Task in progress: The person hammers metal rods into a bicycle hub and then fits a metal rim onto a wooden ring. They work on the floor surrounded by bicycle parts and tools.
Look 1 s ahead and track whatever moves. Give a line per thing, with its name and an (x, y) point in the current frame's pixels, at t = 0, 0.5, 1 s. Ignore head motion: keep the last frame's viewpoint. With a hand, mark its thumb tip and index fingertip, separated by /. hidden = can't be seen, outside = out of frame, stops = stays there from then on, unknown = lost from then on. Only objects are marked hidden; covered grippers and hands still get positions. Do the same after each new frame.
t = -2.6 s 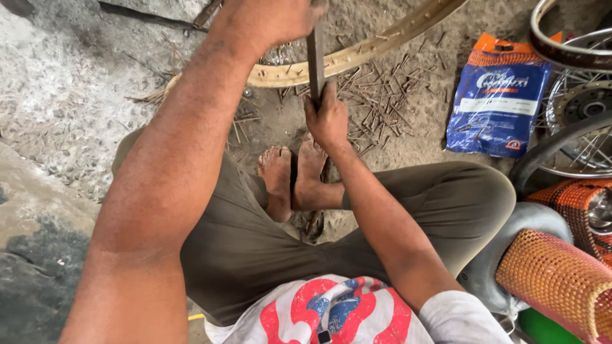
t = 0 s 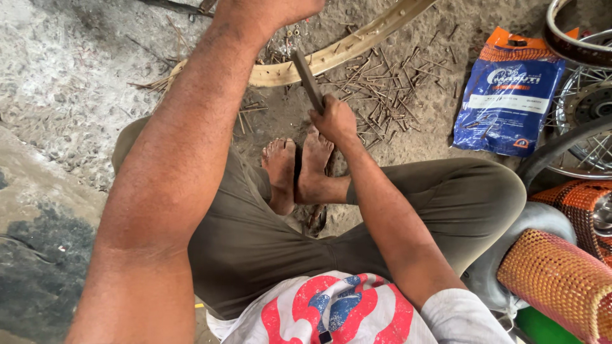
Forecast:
flat metal bar: (308, 82) (314, 78) (330, 74)

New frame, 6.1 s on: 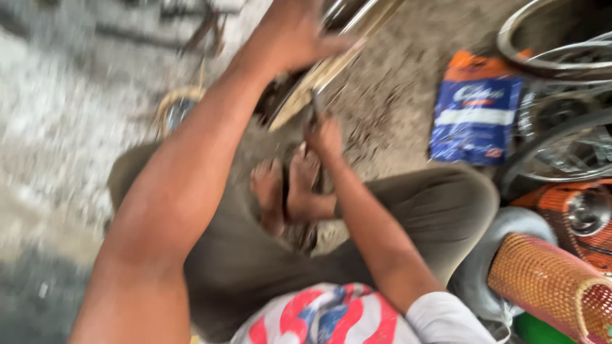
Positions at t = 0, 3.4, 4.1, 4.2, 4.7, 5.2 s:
rusty metal wheel rim with tan inner side: (330, 53) (313, 53) (335, 64) (335, 70) (310, 35) (320, 40)
flat metal bar: (315, 113) (368, 154) stops
thin metal rod: hidden (394, 142) (404, 143) (385, 151) (429, 166) hidden
left hand: (352, 47)/outside outside outside outside outside outside
right hand: (300, 118)/(312, 111) (383, 142)/(395, 140) (392, 139)/(410, 137) (402, 154)/(419, 153) (431, 147)/(440, 143) (388, 86)/(403, 61)

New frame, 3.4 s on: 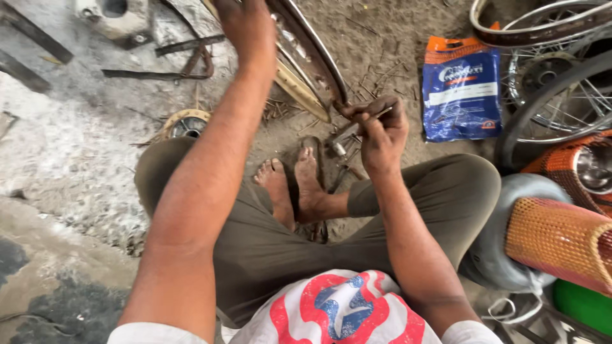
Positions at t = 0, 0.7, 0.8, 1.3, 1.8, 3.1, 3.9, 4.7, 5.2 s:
rusty metal wheel rim with tan inner side: (292, 53) (313, 58) (314, 63) (287, 37) (295, 37) (308, 45) (314, 60) (311, 58) (309, 59)
thin metal rod: (376, 115) (378, 104) (364, 117) (415, 134) hidden hidden hidden hidden hidden
left hand: outside outside/(275, 0) outside outside (293, 0)/outside (330, 26)/(323, 57) (332, 22)/(327, 47) (315, 3)/(321, 31) (316, 10)/(302, 32)
right hand: (366, 117)/(376, 112) (367, 103)/(382, 98) (379, 116)/(394, 112) (413, 116)/(420, 110) (357, 61)/(364, 35) (339, 56)/(349, 45) (354, 31)/(363, 21) (333, 69)/(335, 40) (334, 75)/(337, 52)

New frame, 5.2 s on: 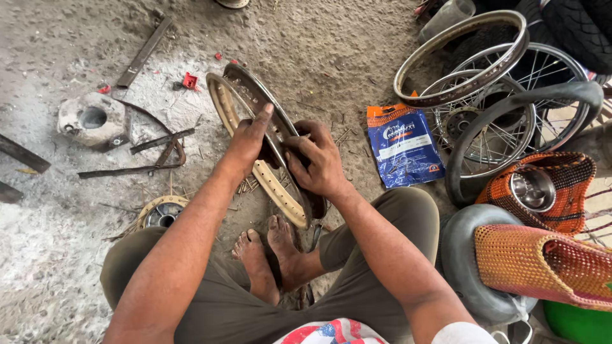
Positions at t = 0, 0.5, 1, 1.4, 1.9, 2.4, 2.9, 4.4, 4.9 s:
rusty metal wheel rim with tan inner side: (268, 143) (267, 141) (267, 134) (266, 134) (267, 134) (267, 133) (266, 131) (266, 134) (261, 136)
left hand: (268, 108)/(261, 122) (265, 107)/(247, 116) (281, 129)/(280, 130) (279, 152)/(274, 142) (286, 150)/(288, 146) (288, 166)/(280, 157) (291, 161)/(299, 153) (291, 168)/(283, 147) (293, 162)/(294, 155)
right hand: (289, 153)/(287, 137) (316, 132)/(318, 121) (304, 136)/(302, 122) (302, 139)/(300, 124) (299, 144)/(296, 133) (322, 126)/(327, 117) (308, 136)/(308, 122) (319, 134)/(321, 130) (295, 144)/(303, 152)

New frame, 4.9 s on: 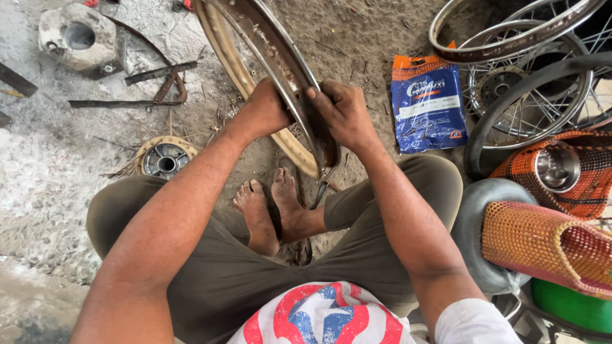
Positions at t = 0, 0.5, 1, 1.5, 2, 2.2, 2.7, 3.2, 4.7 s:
rusty metal wheel rim with tan inner side: (273, 76) (285, 89) (295, 97) (288, 90) (285, 78) (283, 80) (282, 81) (287, 82) (281, 80)
left hand: (307, 111)/(308, 104) (305, 105)/(310, 102) (314, 105)/(314, 109) (307, 103)/(312, 99) (297, 84)/(299, 84) (291, 79)/(295, 78) (290, 82)/(295, 79) (296, 84)/(303, 79) (291, 82)/(294, 85)
right hand: (312, 90)/(320, 100) (315, 72)/(322, 87) (325, 76)/(328, 68) (310, 101)/(320, 92) (332, 90)/(328, 101) (330, 89)/(327, 101) (329, 94)/(335, 106) (315, 87)/(315, 60) (332, 81)/(328, 81)

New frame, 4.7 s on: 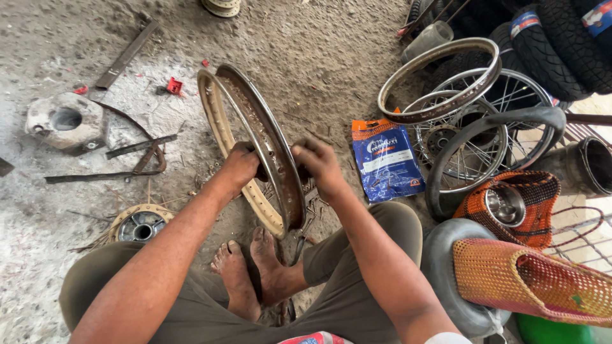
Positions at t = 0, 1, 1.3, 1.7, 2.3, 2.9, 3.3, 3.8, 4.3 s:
rusty metal wheel rim with tan inner side: (253, 151) (259, 161) (260, 160) (258, 162) (254, 154) (257, 161) (217, 124) (272, 121) (403, 110)
left hand: (263, 152)/(266, 154) (262, 158)/(271, 155) (262, 167)/(262, 160) (275, 196)/(276, 170) (281, 214)/(256, 201) (265, 149)/(250, 144) (256, 156)/(239, 165) (252, 159)/(246, 152) (258, 172)/(253, 140)
right hand: (297, 150)/(294, 150) (279, 156)/(274, 141) (290, 146)/(290, 139) (290, 152)/(290, 152) (297, 149)/(303, 134) (287, 157)/(294, 146) (258, 177)/(281, 149) (297, 139)/(317, 132) (408, 108)/(433, 107)

